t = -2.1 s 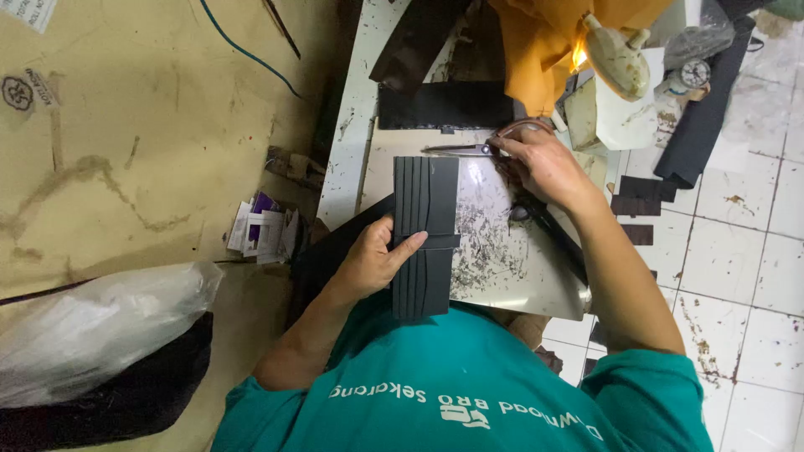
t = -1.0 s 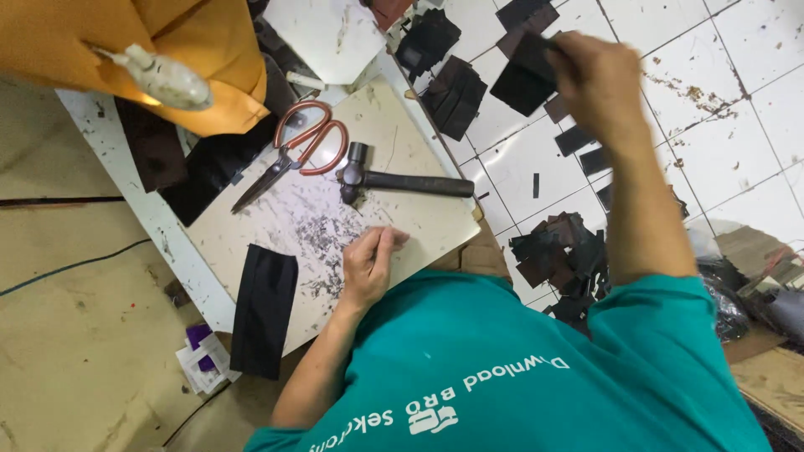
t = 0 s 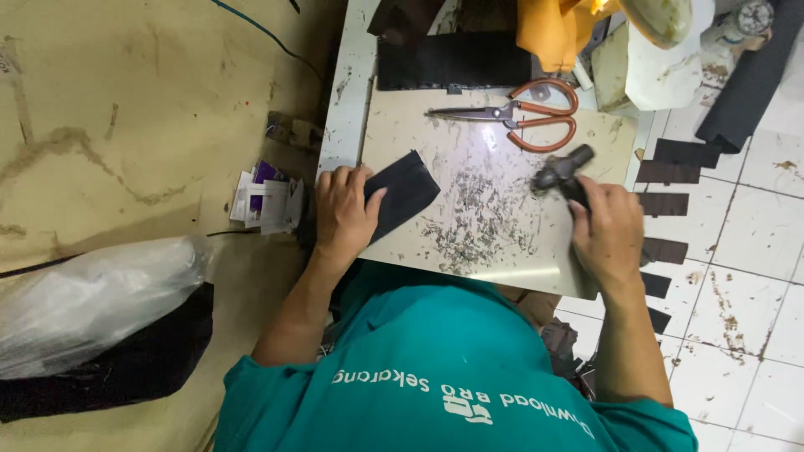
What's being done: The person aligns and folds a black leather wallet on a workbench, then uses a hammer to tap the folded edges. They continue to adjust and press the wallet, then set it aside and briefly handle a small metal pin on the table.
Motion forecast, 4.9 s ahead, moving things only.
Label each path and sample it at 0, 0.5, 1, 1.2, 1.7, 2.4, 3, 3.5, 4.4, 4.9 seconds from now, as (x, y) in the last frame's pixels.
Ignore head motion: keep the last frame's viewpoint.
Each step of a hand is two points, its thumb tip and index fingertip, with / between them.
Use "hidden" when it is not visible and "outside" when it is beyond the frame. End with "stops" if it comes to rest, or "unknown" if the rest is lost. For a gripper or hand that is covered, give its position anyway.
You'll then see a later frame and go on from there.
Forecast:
black leather card-slot wallet panel: (452, 62) (452, 62) (452, 62) (464, 60) (442, 62) (463, 138) (688, 286) (630, 260) (531, 203) (704, 266)
black fabric-lined wallet backing: (387, 201) (471, 230) (448, 216) (448, 216) (448, 216) (448, 216) (448, 216) (487, 195) (466, 218) (475, 239)
dark brown leather piece: (406, 18) (406, 18) (406, 18) (406, 18) outside (403, 123) (399, 104) (397, 66) stops
black-handled hammer: (575, 191) (586, 191) (598, 191) stops
orange-handled scissors: (505, 114) (506, 114) (523, 114) stops
left hand: (382, 194)/(369, 176) (451, 238)/(444, 228) (449, 108)/(449, 77) (455, 64)/(452, 22) (445, 47)/(433, 32) (417, 89)/(418, 74) (392, 66)/(377, 63) (465, 164)/(452, 160) (408, 265)/(440, 250) (438, 291)/(451, 283)
right hand: (572, 204)/(580, 180) (539, 136)/(531, 112) (559, 113)/(554, 103) (567, 114)/(562, 107) (562, 143)/(557, 110) (474, 154)/(474, 137) (631, 289)/(631, 314) (656, 272)/(693, 228) (557, 178)/(547, 155) (735, 235)/(718, 213)

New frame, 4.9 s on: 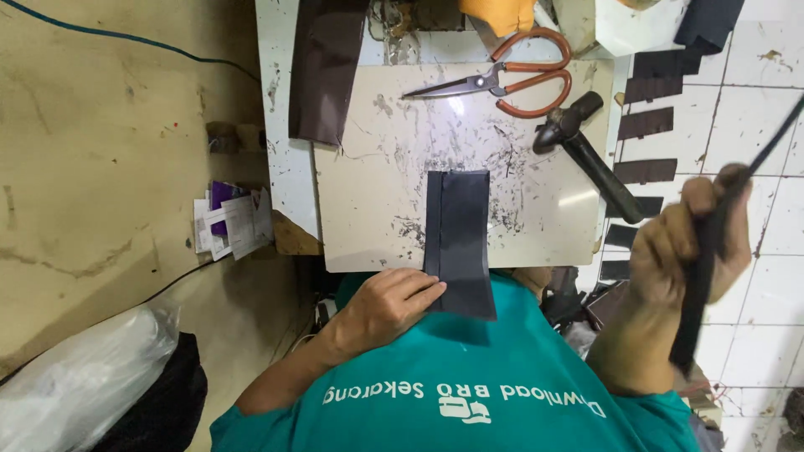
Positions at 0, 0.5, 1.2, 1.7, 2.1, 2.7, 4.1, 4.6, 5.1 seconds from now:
black leather card-slot wallet panel: (714, 232) (485, 270) (465, 239) (462, 234) (461, 233) (464, 233) (469, 231) (460, 233) (457, 238)
black fabric-lined wallet backing: (459, 242) (440, 201) hidden hidden hidden hidden hidden hidden hidden
left hand: (431, 296)/(443, 286) (437, 268)/(443, 244) (428, 234)/(426, 189) (428, 229)/(435, 183) (427, 228)/(437, 181) (427, 230)/(440, 179) (431, 233)/(445, 183) (414, 214)/(437, 185) (420, 207)/(438, 184)
right hand: (746, 192)/(727, 173) (491, 242)/(495, 222) (474, 220)/(498, 176) (472, 219)/(500, 177) (472, 218)/(499, 175) (472, 216)/(500, 172) (480, 227)/(485, 185) (474, 229)/(478, 187) (476, 237)/(478, 196)

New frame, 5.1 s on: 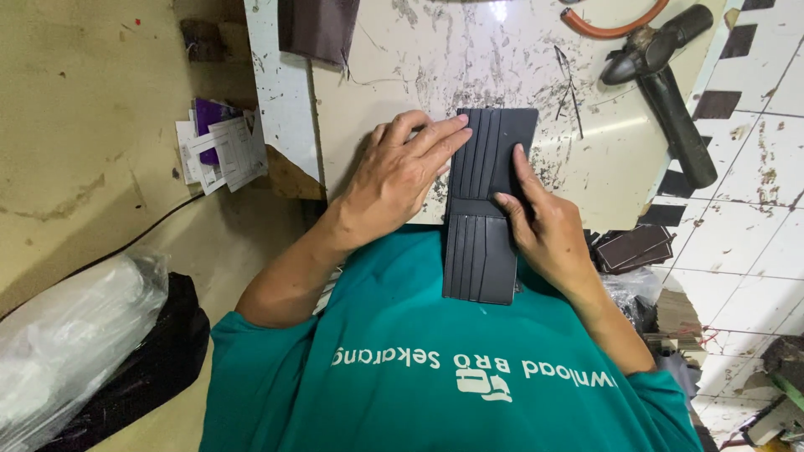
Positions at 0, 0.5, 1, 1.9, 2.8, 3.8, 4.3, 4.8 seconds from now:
black-handled hammer: (666, 100) (666, 100) (666, 100) (666, 100) (660, 88) (519, 122) (541, 126) (557, 157)
left hand: (443, 164)/(469, 135) (459, 183)/(470, 133) (488, 188)/(494, 141) (498, 193)/(509, 143) (501, 197)/(510, 155) (499, 198)/(505, 162) (495, 192)/(506, 162) (494, 191)/(509, 162)
right hand: (505, 201)/(515, 152) (502, 197)/(514, 149) (498, 199)/(514, 141) (535, 237)/(516, 199) (636, 86)/(674, 59) (511, 134)/(515, 98) (540, 136)/(545, 102) (556, 172)/(560, 133)

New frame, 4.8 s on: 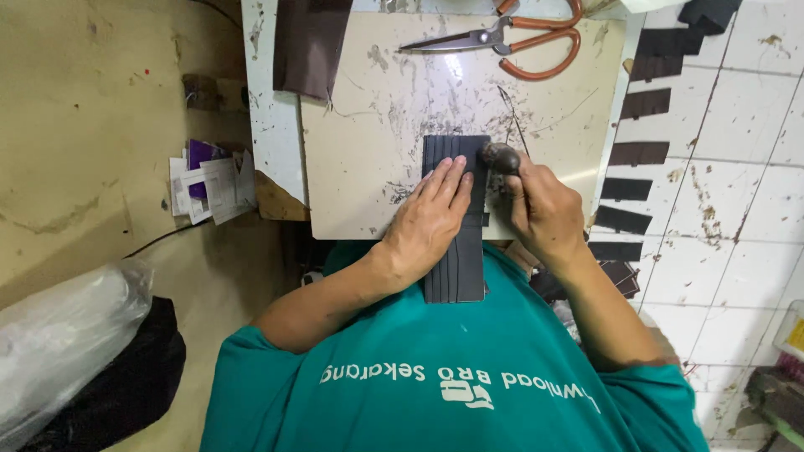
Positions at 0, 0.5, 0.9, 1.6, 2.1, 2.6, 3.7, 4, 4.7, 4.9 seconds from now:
black leather card-slot wallet panel: (456, 220) (458, 217) (458, 215) (457, 219) (459, 222) (492, 253) (474, 189) (467, 194) (467, 186) (467, 184)
black fabric-lined wallet backing: hidden hidden hidden hidden hidden (470, 238) (453, 113) (459, 121) (468, 114) (470, 113)
black-handled hammer: (510, 171) (518, 221) (500, 230) (590, 147) stops
left hand: (461, 202)/(471, 176) (466, 206)/(470, 176) (468, 206)/(470, 176) (435, 282)/(421, 284) (441, 274)/(433, 274) (426, 249)/(421, 259) (429, 154)/(446, 136) (423, 166)/(444, 150) (435, 232)/(422, 176) (429, 237)/(443, 228)
right hand: (509, 179)/(509, 148) (521, 225)/(519, 198) (508, 236)/(507, 211) (578, 142)/(599, 122) (500, 185)/(495, 164) (475, 273)/(475, 259) (496, 149)/(505, 119) (492, 171)/(502, 152) (495, 165)/(509, 158) (492, 162)/(504, 159)

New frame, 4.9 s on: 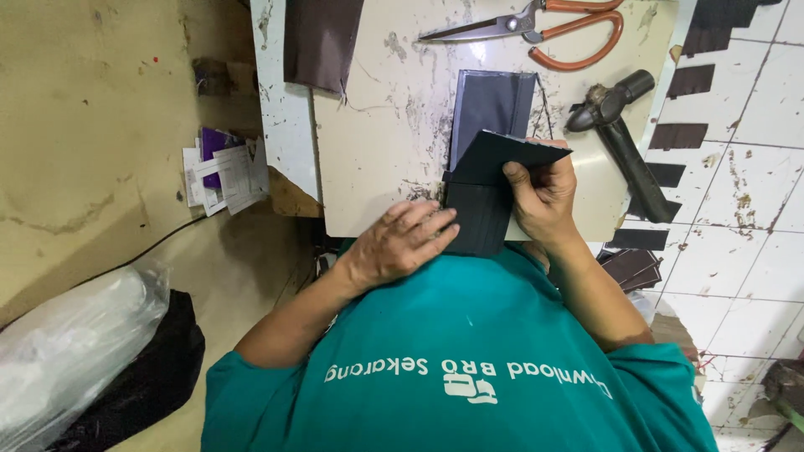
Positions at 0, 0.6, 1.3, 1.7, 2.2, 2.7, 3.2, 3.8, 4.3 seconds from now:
black leather card-slot wallet panel: (484, 186) (463, 233) (477, 217) (482, 214) (480, 216) (479, 218) (471, 221) stops
black fabric-lined wallet backing: (490, 109) (471, 166) (482, 145) hidden hidden hidden hidden hidden hidden
left hand: (443, 239)/(458, 231) (439, 230)/(431, 172) (453, 172)/(444, 190) (462, 160)/(451, 178) (459, 161)/(447, 177) (459, 159)/(447, 176) (448, 170)/(436, 176) (444, 170)/(429, 180) (463, 209)/(460, 154)
right hand: (512, 162)/(525, 160) (490, 213)/(489, 202) (505, 187)/(523, 157) (507, 181)/(511, 151) (503, 181)/(506, 152) (501, 183)/(502, 153) (496, 182)/(497, 153) (480, 181)/(494, 156) (512, 177)/(503, 159)

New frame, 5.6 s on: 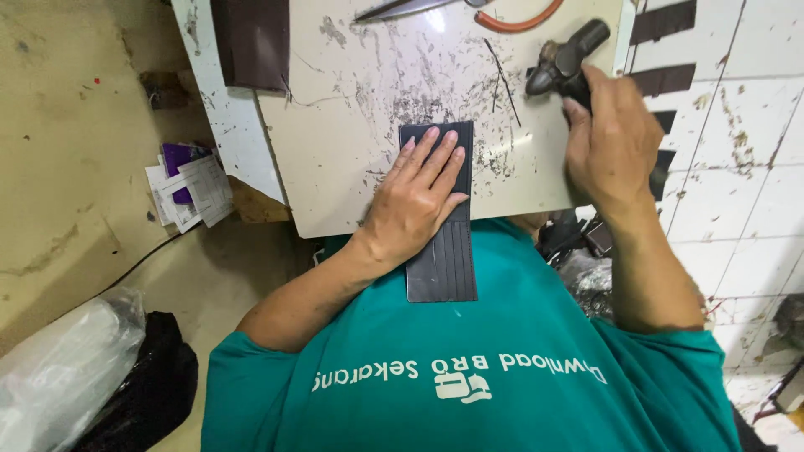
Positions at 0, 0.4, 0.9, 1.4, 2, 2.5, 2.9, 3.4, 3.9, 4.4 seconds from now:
black leather card-slot wallet panel: (440, 213) (436, 214) (434, 216) (429, 213) (431, 217) (437, 214) (423, 231) (419, 214) stops
black-handled hammer: (578, 90) (498, 137) (495, 129) (432, 138) (411, 193) (412, 226) (527, 113) (562, 130) stops
left hand: (466, 196)/(464, 151) (466, 193)/(465, 155) (476, 217)/(460, 169) (481, 245)/(460, 185) (412, 259)/(395, 265) (409, 247)/(405, 255) (416, 256)/(399, 281) (402, 212)/(404, 210) (416, 210)/(421, 206) (419, 202)/(415, 201)
right hand: (571, 98)/(589, 68) (502, 159)/(498, 123) (496, 145)/(489, 108) (437, 152)/(425, 114) (425, 201)/(409, 177) (426, 227)/(412, 206) (513, 125)/(526, 94) (449, 220)/(457, 184) (433, 207)/(429, 198) (436, 197)/(443, 190)

